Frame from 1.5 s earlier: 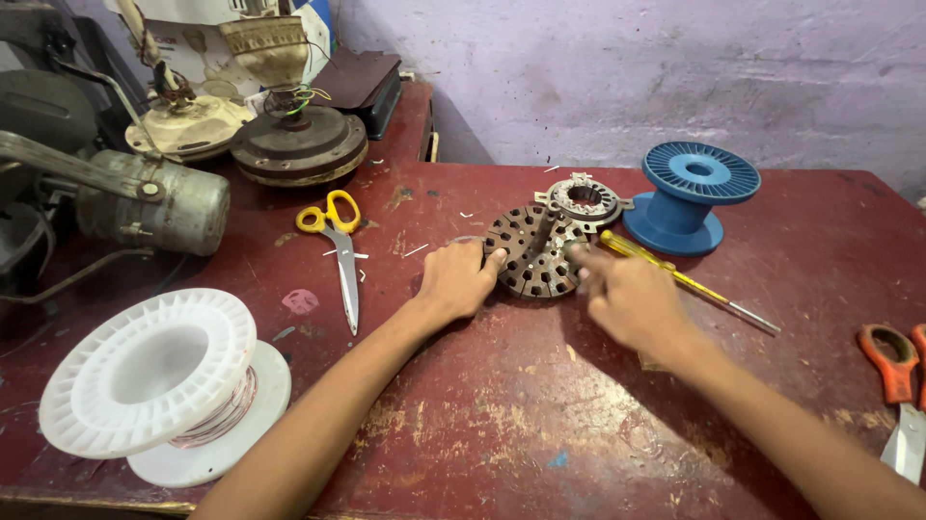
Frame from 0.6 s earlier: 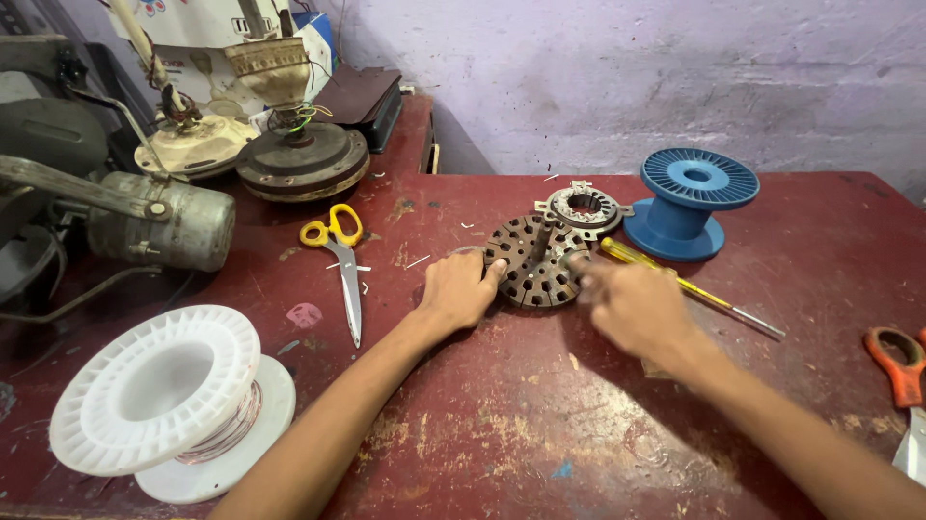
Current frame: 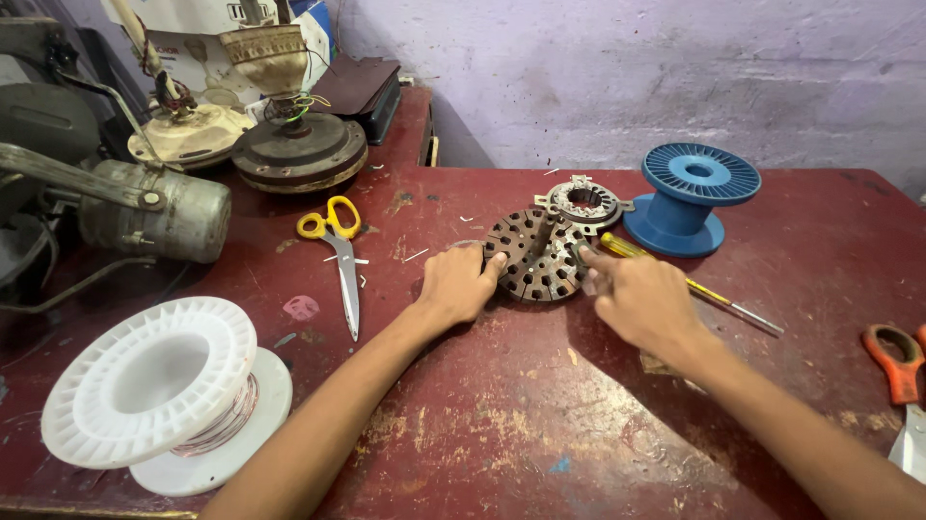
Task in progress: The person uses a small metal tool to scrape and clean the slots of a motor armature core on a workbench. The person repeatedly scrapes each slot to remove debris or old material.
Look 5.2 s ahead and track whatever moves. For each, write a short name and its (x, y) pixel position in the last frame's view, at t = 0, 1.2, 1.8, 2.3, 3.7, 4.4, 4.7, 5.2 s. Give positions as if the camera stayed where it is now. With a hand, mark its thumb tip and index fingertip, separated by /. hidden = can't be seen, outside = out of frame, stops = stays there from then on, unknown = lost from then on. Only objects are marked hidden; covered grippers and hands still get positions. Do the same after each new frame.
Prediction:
small dark green sandpaper piece: (582, 250) (547, 273) (534, 290) (535, 282) (574, 254) (555, 264) stops
right hand: (608, 280)/(579, 257) (569, 301)/(539, 270) (555, 314)/(535, 286) (554, 309)/(535, 280) (602, 281)/(575, 254) (583, 294)/(551, 259) (593, 291)/(559, 263) (591, 292)/(560, 266)

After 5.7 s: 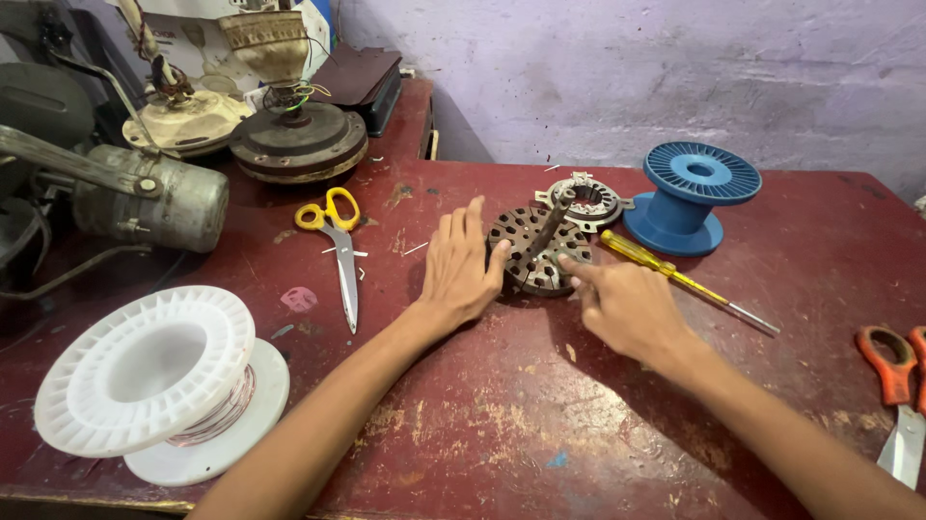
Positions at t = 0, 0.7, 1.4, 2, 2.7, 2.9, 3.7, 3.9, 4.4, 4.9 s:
small dark green sandpaper piece: (560, 260) (572, 248) (541, 269) (568, 255) (575, 250) (551, 268) (548, 272) (580, 247) (579, 248) (562, 229)
left hand: (503, 244)/(477, 202) (527, 262)/(488, 206) (545, 310)/(491, 217) (565, 296)/(490, 211) stops
right hand: (593, 289)/(564, 262) (595, 274)/(569, 243) (572, 296)/(543, 263) (589, 280)/(572, 253) (600, 275)/(575, 245) (573, 288)/(545, 263) (588, 300)/(548, 274) (618, 283)/(579, 248) (609, 283)/(574, 244) (583, 234)/(576, 248)

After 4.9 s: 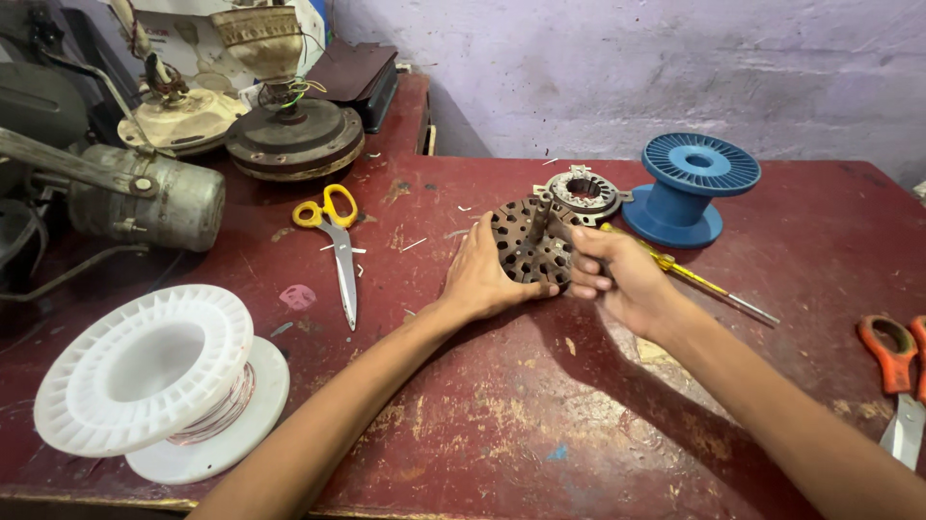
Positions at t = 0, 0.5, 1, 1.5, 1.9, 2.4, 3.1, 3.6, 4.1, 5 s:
small dark green sandpaper piece: (557, 227) (556, 219) (547, 239) (530, 247) (532, 242) (535, 236) (536, 248) (542, 221) (538, 228) (533, 247)
right hand: (578, 231)/(571, 245) (564, 242)/(552, 213) (551, 254)/(539, 232) (554, 284)/(521, 237) (568, 276)/(525, 236) (572, 267)/(524, 234) (573, 273)/(526, 246) (593, 253)/(541, 214) (587, 264)/(531, 227) (576, 271)/(524, 243)

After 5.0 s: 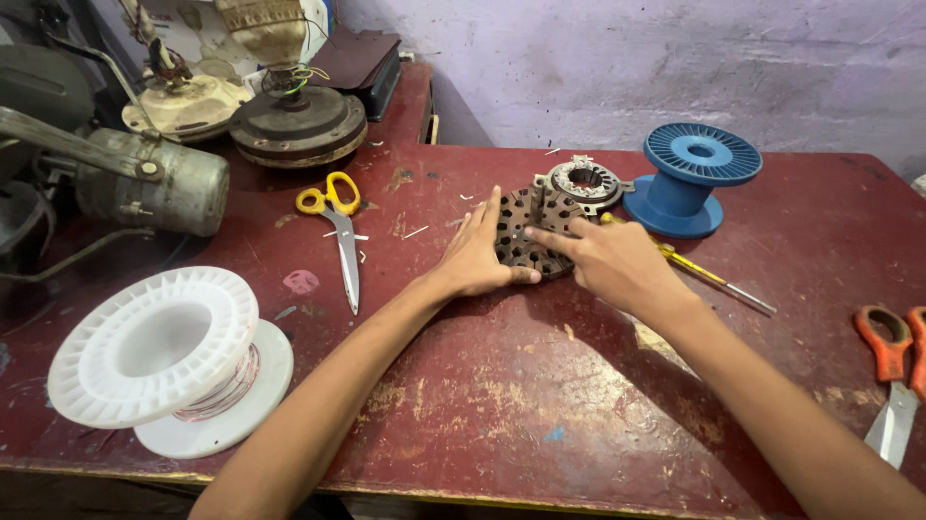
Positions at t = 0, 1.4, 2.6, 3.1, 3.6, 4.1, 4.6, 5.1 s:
small dark green sandpaper piece: (535, 231) (535, 208) (547, 221) (555, 196) (547, 214) (555, 194) (545, 210) (543, 219)
left hand: (540, 281)/(492, 184) (543, 279)/(490, 193) (506, 207)/(481, 214) (516, 220)/(487, 229) (520, 229)/(491, 230) stops
right hand: (578, 255)/(526, 226) (582, 242)/(533, 208) (593, 252)/(541, 217) (600, 230)/(558, 184) (593, 239)/(541, 210) (600, 230)/(557, 195) (580, 241)/(540, 207) (574, 251)/(531, 217)

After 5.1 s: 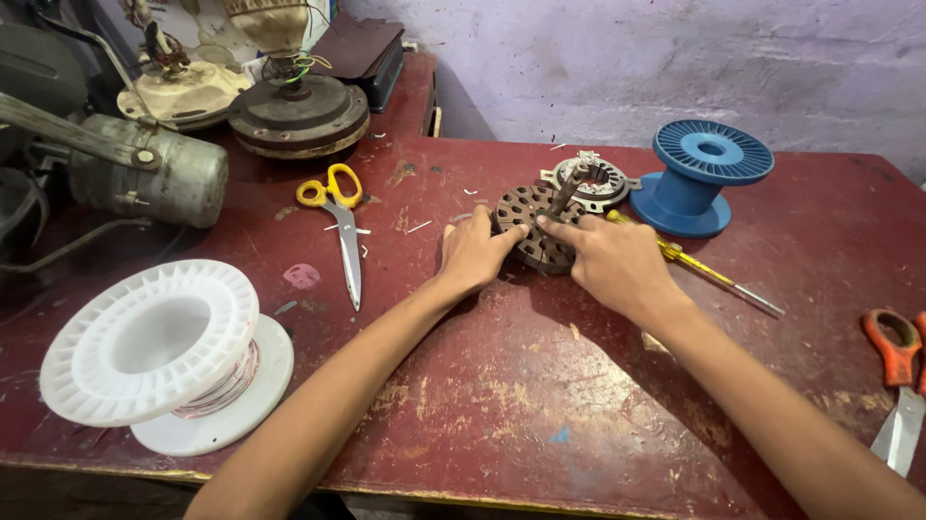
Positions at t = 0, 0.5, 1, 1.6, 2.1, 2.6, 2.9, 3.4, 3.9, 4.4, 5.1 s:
small dark green sandpaper piece: (550, 218) (561, 193) (571, 188) (566, 191) (552, 215) (548, 218) (548, 228) (568, 189) (553, 217) (565, 196) (576, 193)
left hand: (524, 228)/(491, 225) (520, 227)/(491, 235) (502, 203)/(489, 242) (525, 222)/(488, 251) (523, 225)/(495, 251) (523, 228)/(493, 253) (522, 228)/(496, 253) (525, 230)/(495, 249) (522, 229)/(494, 253) (528, 241)/(493, 262) (504, 205)/(487, 252)
right hand: (581, 251)/(538, 216) (594, 235)/(556, 192) (609, 234)/(570, 186) (602, 232)/(564, 190) (592, 238)/(548, 210) (584, 246)/(545, 214) (587, 254)/(546, 223) (608, 227)/(566, 195) (593, 240)/(553, 215) (608, 233)/(565, 195) (616, 233)/(575, 195)

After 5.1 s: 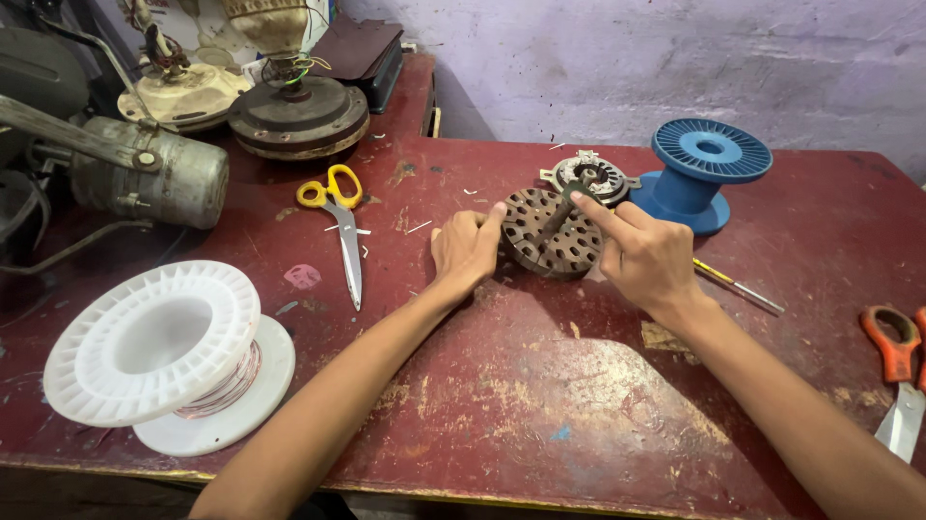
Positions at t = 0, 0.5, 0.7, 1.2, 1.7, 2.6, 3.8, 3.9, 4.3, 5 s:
small dark green sandpaper piece: (574, 191) (542, 224) (572, 184) (540, 224) (590, 190) (548, 249) (582, 231) (582, 231) (588, 232) (562, 269)
left hand: (503, 204)/(487, 251) (523, 224)/(494, 252) (524, 225)/(494, 250) (522, 225)/(494, 251) (512, 217)/(490, 223) stops
right hand: (615, 230)/(573, 193) (584, 249)/(542, 223) (607, 226)/(569, 190) (581, 255)/(539, 222) (597, 214)/(609, 162) (576, 278)/(546, 253) (609, 258)/(582, 225) (616, 271)/(581, 236) (607, 265)/(582, 230) (576, 301)/(558, 264)

